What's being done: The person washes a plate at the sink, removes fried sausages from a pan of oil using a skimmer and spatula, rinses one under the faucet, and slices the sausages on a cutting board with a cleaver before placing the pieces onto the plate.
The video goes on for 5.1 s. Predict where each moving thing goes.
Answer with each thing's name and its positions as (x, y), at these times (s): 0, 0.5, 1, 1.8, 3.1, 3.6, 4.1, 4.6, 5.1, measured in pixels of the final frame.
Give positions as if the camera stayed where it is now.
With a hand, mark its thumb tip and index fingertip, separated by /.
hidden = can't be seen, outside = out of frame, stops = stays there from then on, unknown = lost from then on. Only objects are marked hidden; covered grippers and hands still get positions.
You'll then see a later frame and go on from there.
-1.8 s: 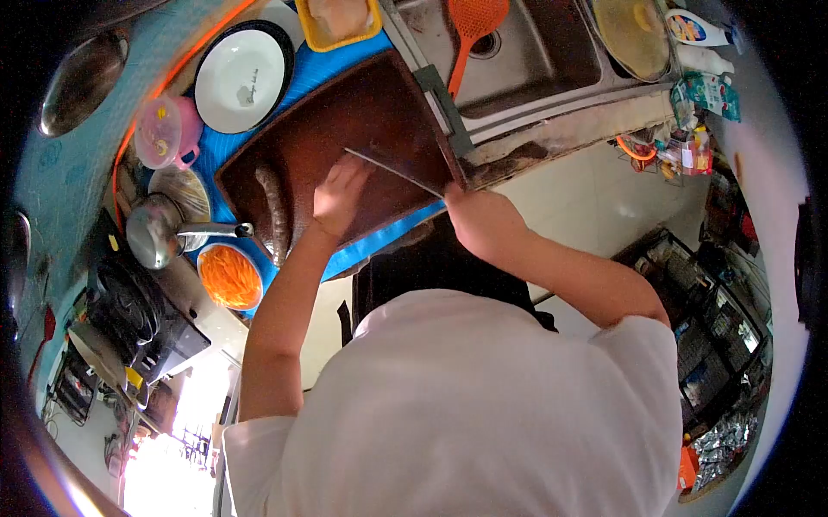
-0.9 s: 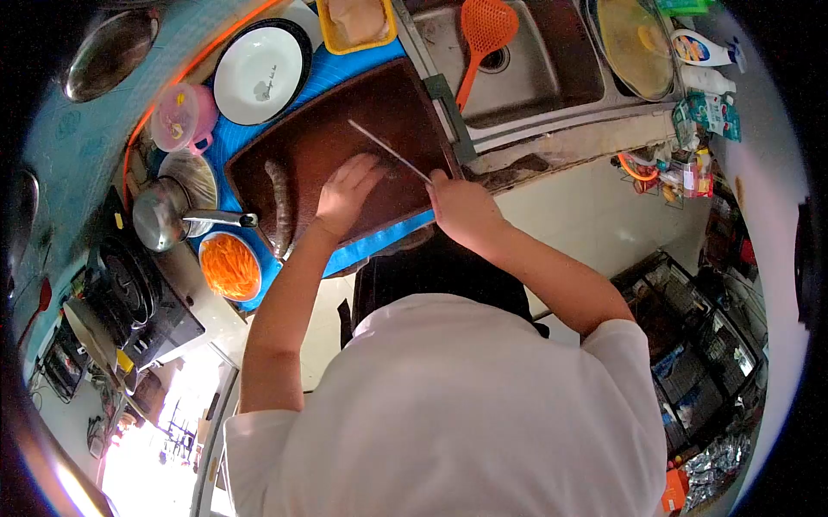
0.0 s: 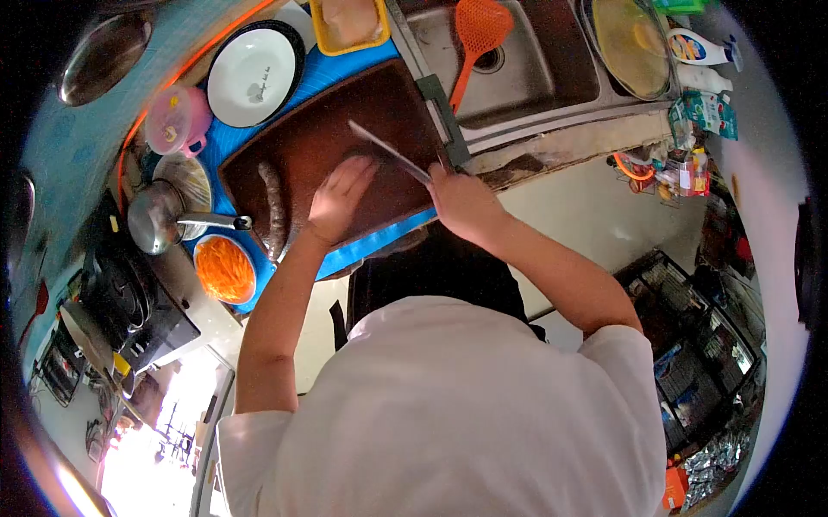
steel cleaver with wooden handle: (392, 153) (391, 180) (365, 161) (357, 149) (383, 178) (371, 169) (389, 179) (368, 158) (358, 155)
right hand: (440, 190)/(441, 181) (450, 223)/(449, 213) (428, 201)/(427, 194) (413, 187)/(413, 176) (445, 225)/(443, 214) (432, 217)/(430, 204) (439, 216)/(443, 209) (422, 191)/(424, 185) (412, 187)/(415, 181)

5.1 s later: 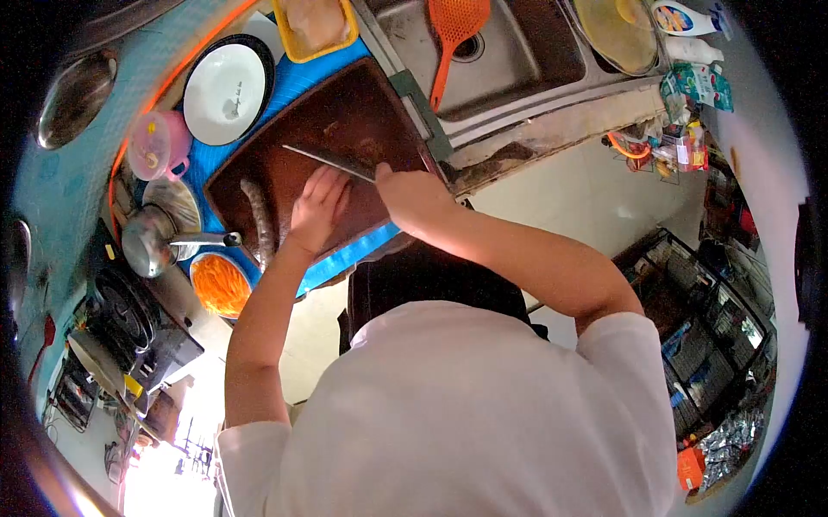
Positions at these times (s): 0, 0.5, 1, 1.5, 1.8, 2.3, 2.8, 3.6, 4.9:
steel cleaver with wooden handle: (334, 163) (354, 152) (354, 181) (339, 166) (362, 177) (335, 168) (334, 164) (353, 174) (343, 171)
curved fried sausage: hidden (347, 167) hidden hidden hidden hidden hidden hidden (331, 174)
right hand: (392, 190)/(395, 183) (407, 183)/(408, 176) (416, 215)/(419, 205) (393, 199)/(397, 191) (412, 211)/(416, 202) (390, 201)/(394, 193) (388, 191)/(395, 186) (410, 213)/(413, 203) (403, 209)/(403, 198)

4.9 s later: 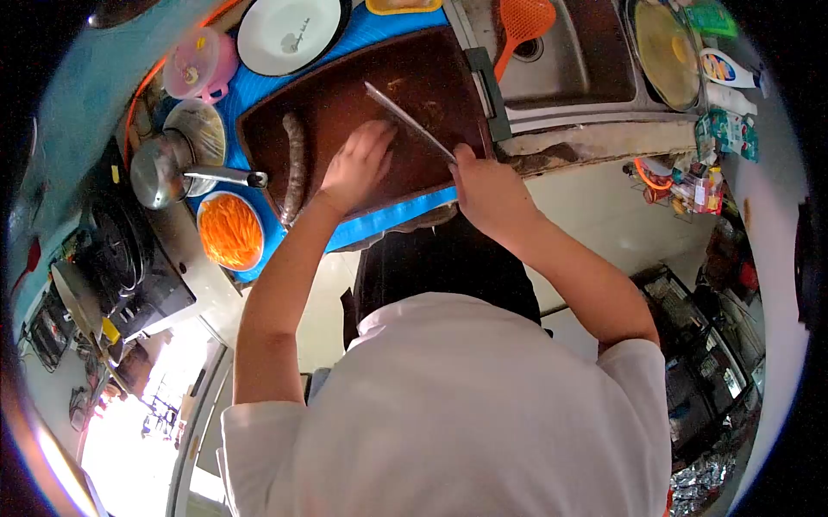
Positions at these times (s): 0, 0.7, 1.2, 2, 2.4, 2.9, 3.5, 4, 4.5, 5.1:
steel cleaver with wooden handle: (413, 123) (406, 129) (386, 116) (401, 128) (415, 134) (418, 119) (404, 138) (411, 136) (397, 119) (401, 124)
left hand: (387, 157)/(392, 130) (372, 149)/(386, 125) (369, 149)/(385, 125) (373, 146)/(390, 126) (374, 142)/(390, 122) (377, 144)/(392, 125) (371, 146)/(381, 126) (375, 141)/(381, 121) stops
right hand: (468, 174)/(468, 164) (461, 177)/(461, 167) (440, 161)/(442, 148) (458, 173)/(460, 166) (465, 170)/(466, 166) (471, 163)/(470, 153) (457, 189)/(461, 180) (455, 190)/(459, 180) (437, 173)/(443, 170) (447, 168)/(450, 165)

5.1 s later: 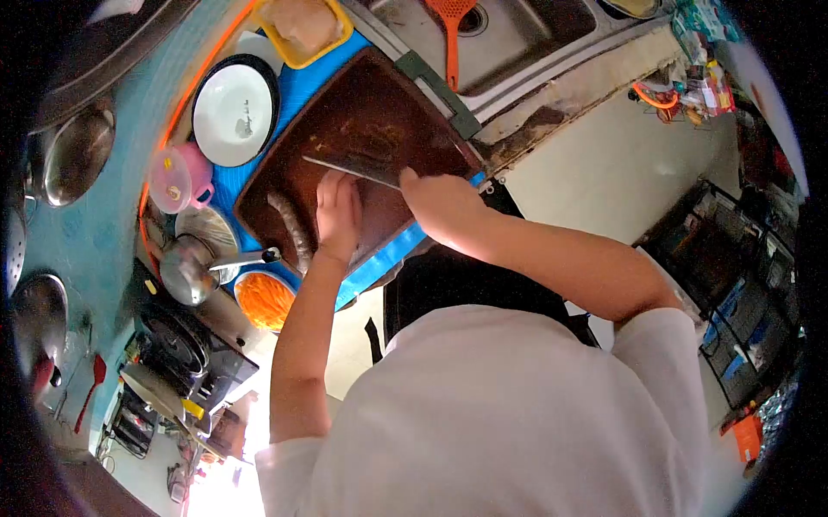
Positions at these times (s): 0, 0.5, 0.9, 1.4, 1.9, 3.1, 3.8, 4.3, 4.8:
steel cleaver with wooden handle: (356, 172) (354, 141) (394, 120) (358, 165) (384, 163) (412, 97) (396, 112) (250, 72) (229, 71)
curved fried sausage: hidden (347, 173) (325, 186) (322, 192) (314, 206) (245, 222) stops
bunch of sausage slices: (373, 141) (373, 141) (373, 141) (373, 141) (373, 141) (343, 137) hidden hidden hidden
left hand: (352, 190)/(353, 174) (354, 193)/(352, 176) (352, 188)/(331, 169) (347, 188)/(328, 177) (341, 196)/(324, 180) (408, 140)/(342, 133) (389, 122)/(345, 126) (247, 73)/(206, 93) (235, 65)/(203, 95)
right hand: (416, 195)/(420, 189) (405, 163)/(415, 154) (445, 150)/(457, 141) (425, 185)/(423, 176) (432, 185)/(442, 174) (453, 102)/(474, 111) (435, 123)/(450, 128) (286, 74)/(304, 77) (252, 67)/(269, 65)

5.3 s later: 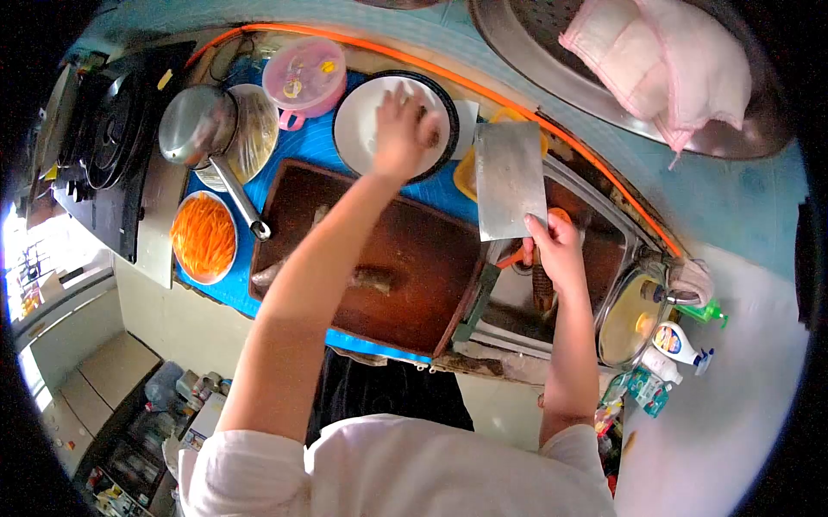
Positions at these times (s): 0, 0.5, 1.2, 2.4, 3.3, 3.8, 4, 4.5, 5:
steel cleaver with wooden handle: (511, 181) (522, 213) (531, 240) (506, 299) (408, 292) (422, 324) (414, 316) (401, 288) (412, 304)
curved fried sausage: (367, 277) (367, 277) (367, 277) (367, 277) (395, 312) (384, 292) (389, 294) (400, 299) (411, 304)
left hand: (435, 120)/(417, 93) (426, 141)/(421, 100) (418, 136)/(411, 106) (419, 136)/(414, 116) (378, 311)/(401, 301) (374, 307)/(392, 298) (374, 305)/(392, 299) stops
right hand: (529, 219)/(525, 230) (536, 254)/(529, 263) (538, 288)/(536, 290) (501, 348)/(506, 336) (435, 332)/(443, 330) (455, 378)/(458, 369) (452, 365)/(454, 360) (439, 339)/(442, 330) (450, 351)/(453, 346)

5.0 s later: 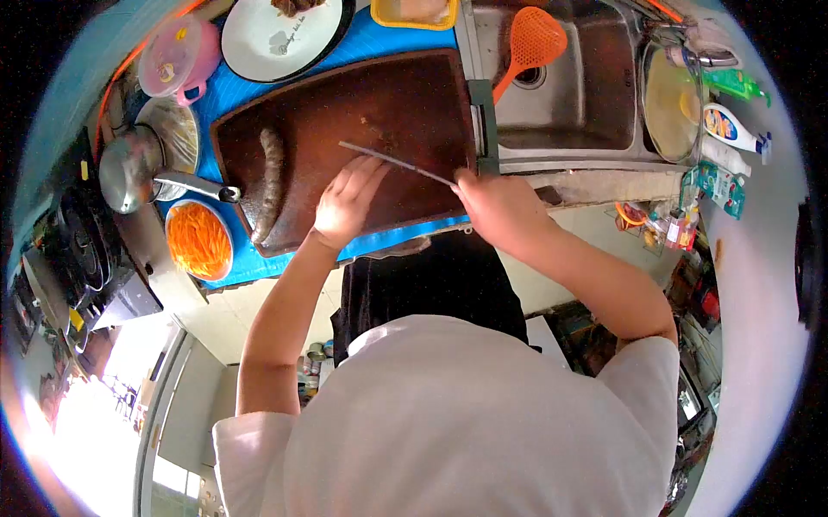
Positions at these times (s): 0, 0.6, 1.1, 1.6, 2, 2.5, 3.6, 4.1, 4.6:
steel cleaver with wooden handle: (400, 164) (379, 163) (395, 167) (404, 164) (394, 152) (407, 183) (360, 159) (396, 167) (386, 148)
curved fried sausage: (386, 163) hidden hidden hidden (382, 161) (340, 181) hidden hidden (372, 163)
right hand: (473, 196)/(474, 188) (463, 202)/(453, 188) (476, 203)/(470, 192) (480, 197)/(474, 186) (456, 181)/(463, 175) (484, 217)/(482, 207) (443, 187)/(438, 178) (465, 192)/(462, 184) (445, 178)/(458, 173)

